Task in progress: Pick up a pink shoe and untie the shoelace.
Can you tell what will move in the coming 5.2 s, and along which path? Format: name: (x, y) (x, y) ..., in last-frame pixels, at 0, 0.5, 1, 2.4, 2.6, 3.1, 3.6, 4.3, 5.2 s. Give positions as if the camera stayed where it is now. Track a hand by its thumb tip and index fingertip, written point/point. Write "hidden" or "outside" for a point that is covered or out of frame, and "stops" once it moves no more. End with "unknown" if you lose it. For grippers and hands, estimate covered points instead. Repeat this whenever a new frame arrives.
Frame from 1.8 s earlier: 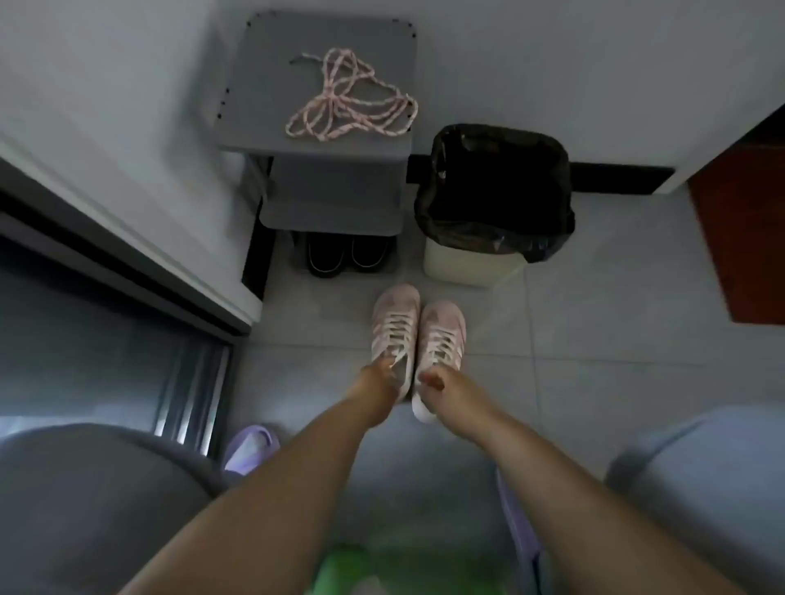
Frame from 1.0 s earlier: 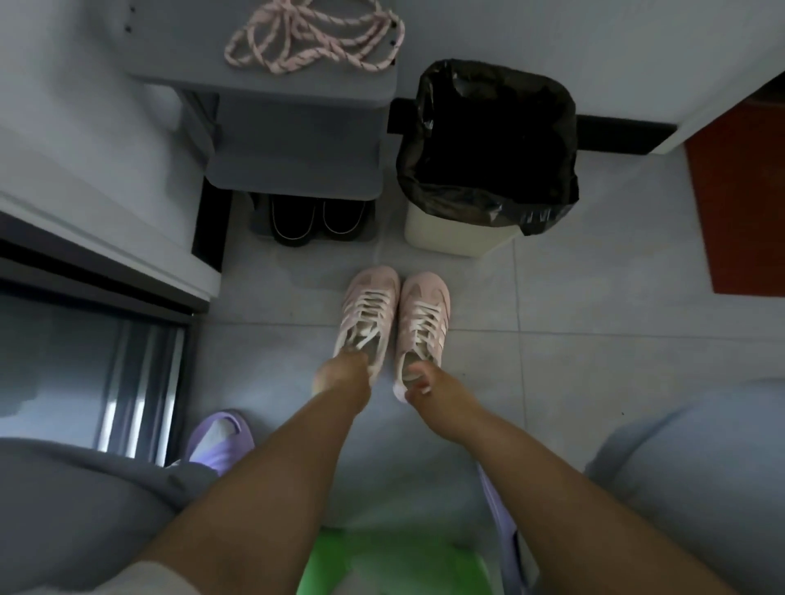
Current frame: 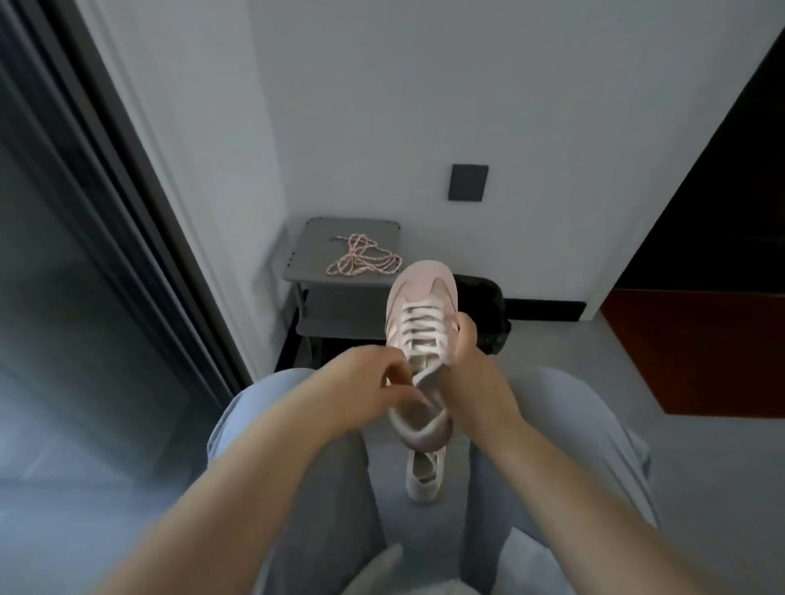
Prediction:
pink sneaker: (421, 350) (436, 361) (440, 394) (433, 402) stops
white shoelace: (422, 334) (438, 353) (437, 378) (432, 378) (431, 375) (431, 382) (434, 376) stops
left hand: (424, 392)/(407, 384) (440, 385)/(394, 299) (440, 409)/(421, 402) (386, 388)/(393, 362) (405, 363)/(410, 367) (424, 383)/(417, 378) (415, 374)/(417, 380) (391, 349)/(389, 346) (406, 367)/(412, 352)
right hand: (440, 358)/(457, 309) (459, 379)/(481, 322) (446, 431)/(465, 360) (487, 367)/(467, 350) (469, 350)/(458, 371) (442, 387)/(446, 391) (456, 377)/(460, 351) (508, 330)/(483, 357) (462, 444)/(453, 387)

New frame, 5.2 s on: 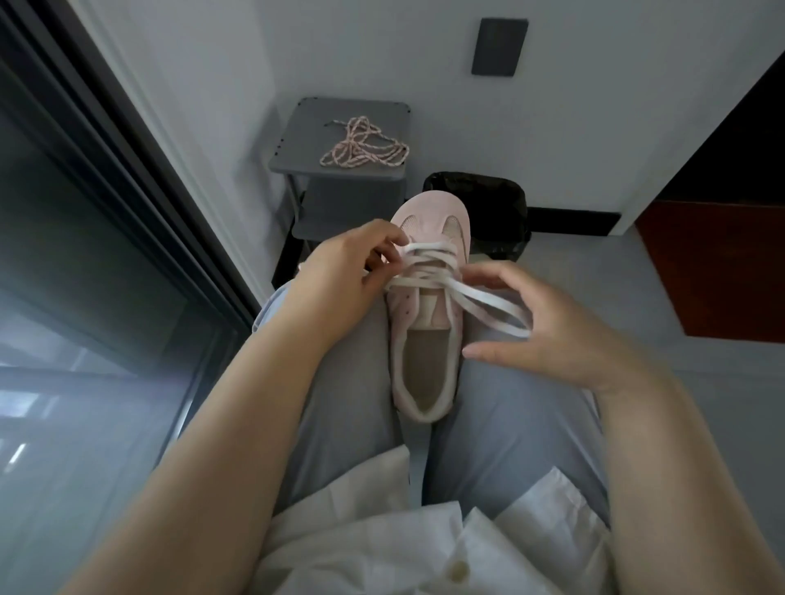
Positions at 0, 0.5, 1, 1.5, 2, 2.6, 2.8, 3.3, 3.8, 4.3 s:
left hand: (397, 265)/(404, 248) (411, 286)/(409, 280) (432, 283)/(424, 281) (423, 269)/(422, 269) (349, 206)/(345, 183) (351, 242)/(338, 245) (335, 231)/(327, 230) (400, 245)/(399, 245) (418, 266)/(400, 243) (415, 267)/(401, 227)
right hand: (456, 352)/(450, 289) (430, 281)/(443, 281) (442, 267)/(455, 277) (484, 269)/(469, 256) (532, 230)/(506, 243) (513, 243)/(511, 255) (477, 262)/(495, 274) (532, 240)/(541, 235) (451, 260)/(455, 266) (435, 265)/(448, 266)

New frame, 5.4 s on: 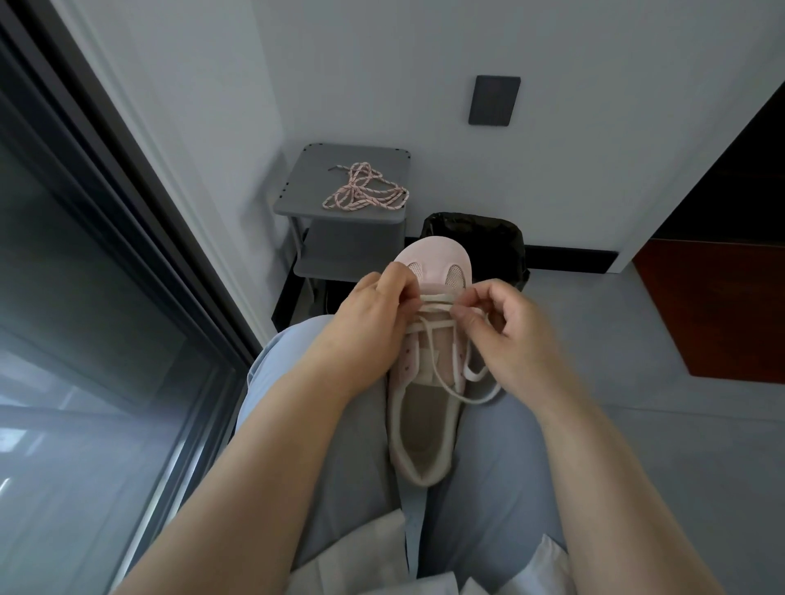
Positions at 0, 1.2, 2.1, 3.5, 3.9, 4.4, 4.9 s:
white shoelace: (435, 313) (428, 310) (425, 307) (429, 309) (438, 285) (428, 287) (432, 298)
left hand: (416, 299)/(410, 297) (392, 297)/(369, 308) (358, 314)/(379, 289) (416, 280)/(416, 286) (388, 266)/(393, 262) (371, 250)/(387, 254) (421, 315)/(418, 292)
right hand: (454, 306)/(456, 310) (519, 286)/(512, 300) (460, 311)/(462, 306) (433, 295)/(431, 284) (521, 237)/(520, 240) (477, 289)/(478, 288) (471, 288)/(488, 271)

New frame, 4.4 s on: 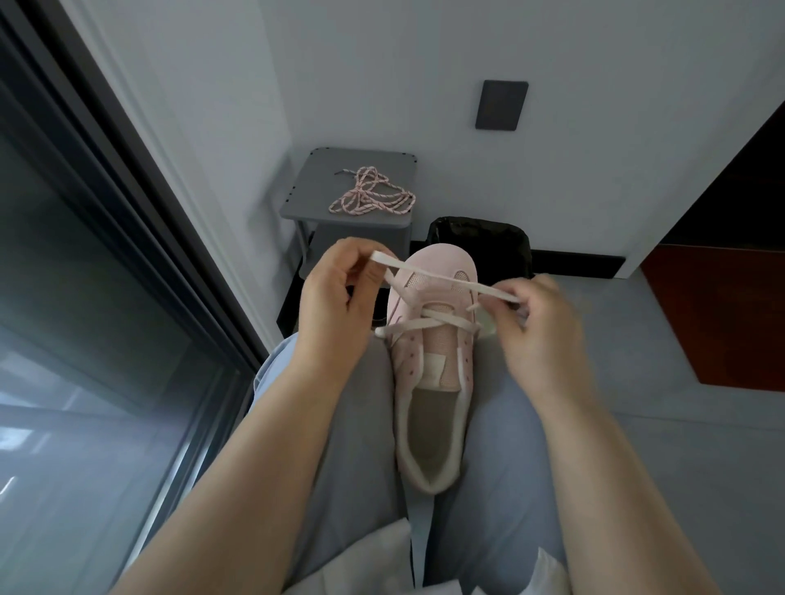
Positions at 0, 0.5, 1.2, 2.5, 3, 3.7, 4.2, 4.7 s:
white shoelace: (435, 294) (439, 305) (435, 282) (428, 327) (431, 329) (436, 327) (446, 326) (459, 329)
left hand: (378, 257)/(394, 261) (428, 323)/(425, 299) (303, 246)/(314, 250) (368, 261)/(350, 264) (361, 283)/(375, 283) (399, 290)/(400, 290) (411, 318)/(441, 304) (448, 320)/(448, 302)
right hand: (485, 296)/(485, 295) (479, 296)/(495, 278) (558, 267)/(558, 270) (475, 307)/(480, 290) (485, 299)/(479, 292) (484, 301)/(484, 300) (478, 317)/(468, 293) (485, 314)/(468, 302)

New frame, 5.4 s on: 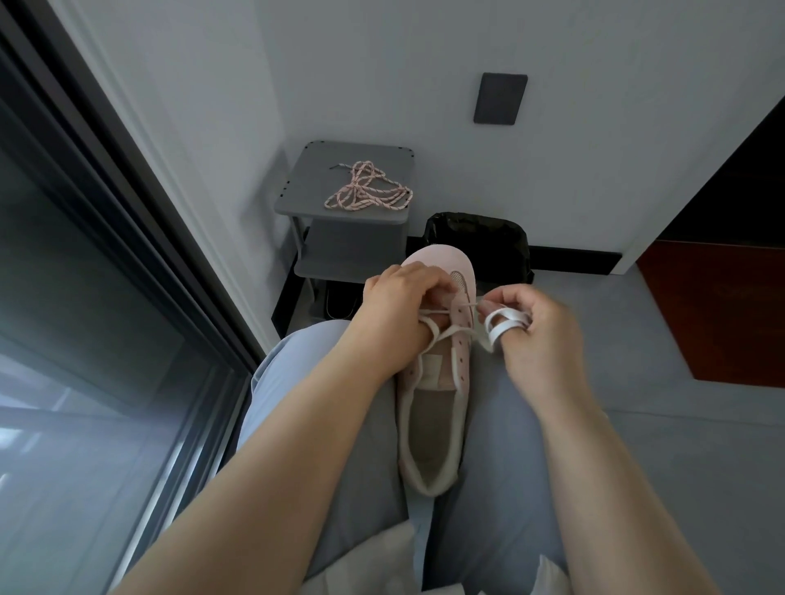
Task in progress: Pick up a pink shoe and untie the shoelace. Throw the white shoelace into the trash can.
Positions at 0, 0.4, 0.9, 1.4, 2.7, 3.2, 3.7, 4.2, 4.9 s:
pink sneaker: (435, 368) (435, 368) (435, 368) (423, 361) (371, 382) (370, 388) stops
white shoelace: (464, 329) (462, 335) (450, 330) (484, 339) (452, 316) (439, 296) (408, 246) (434, 251) (438, 240)
left hand: (443, 313)/(455, 290) (425, 317)/(433, 267) (425, 310)/(413, 211) (424, 375)/(410, 273) (379, 354)/(366, 356) (426, 299)/(446, 292) (411, 252)/(421, 244) (416, 257)/(430, 240) (418, 285)/(412, 267)
right hand: (487, 313)/(478, 303) (426, 316)/(428, 280) (417, 332)/(400, 296) (485, 342)/(480, 309) (450, 303)/(443, 311) (445, 292)/(437, 285) (421, 264)/(427, 221) (419, 249)/(417, 242) (485, 249)/(489, 246)

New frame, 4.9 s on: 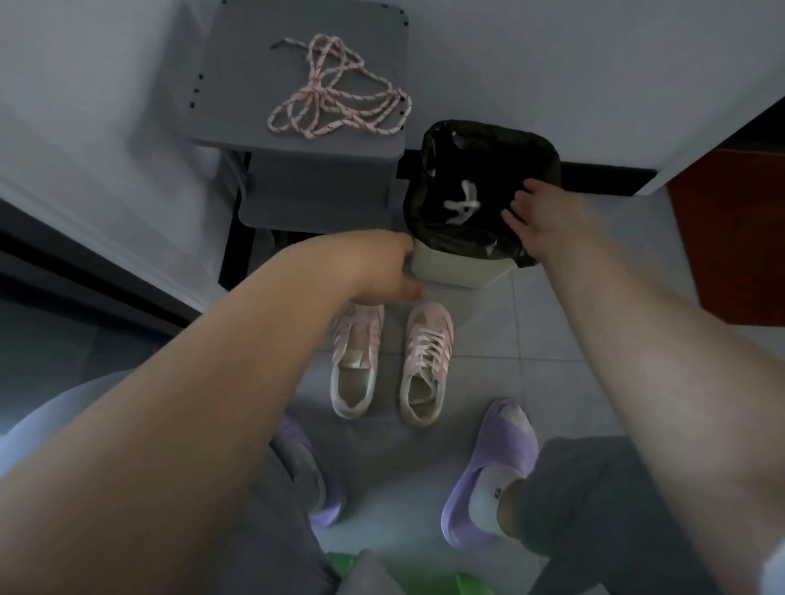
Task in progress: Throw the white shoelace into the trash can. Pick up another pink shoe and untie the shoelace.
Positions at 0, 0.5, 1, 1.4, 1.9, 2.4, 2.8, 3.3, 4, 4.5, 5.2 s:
pink sneaker: (426, 362) (426, 362) (427, 362) (431, 354) (518, 304) (486, 381) (576, 398) (531, 475) (545, 593) stops
white shoelace: (428, 351) (428, 351) (429, 350) (439, 330) (518, 253) (475, 324) (570, 360) (523, 413) (525, 443) (498, 413) (490, 403)
left hand: (433, 284)/(418, 242) (432, 281)/(416, 246) (422, 299)/(407, 267) (419, 304)/(400, 269) (500, 340)/(467, 273) (436, 440)/(379, 331) (464, 457)/(475, 351) (523, 576)/(453, 442) (532, 554)/(511, 592) (341, 422)/(335, 432) (509, 493)/(483, 476)
right hand: (516, 196)/(518, 187) (474, 339)/(465, 329) (431, 423)/(425, 410) (435, 374)/(444, 350) (520, 496)/(565, 525) (602, 486)/(621, 490) (574, 466)/(614, 486) (540, 519)/(586, 561) (645, 477)/(668, 482) (715, 474)/(736, 487) (530, 480)/(544, 469)

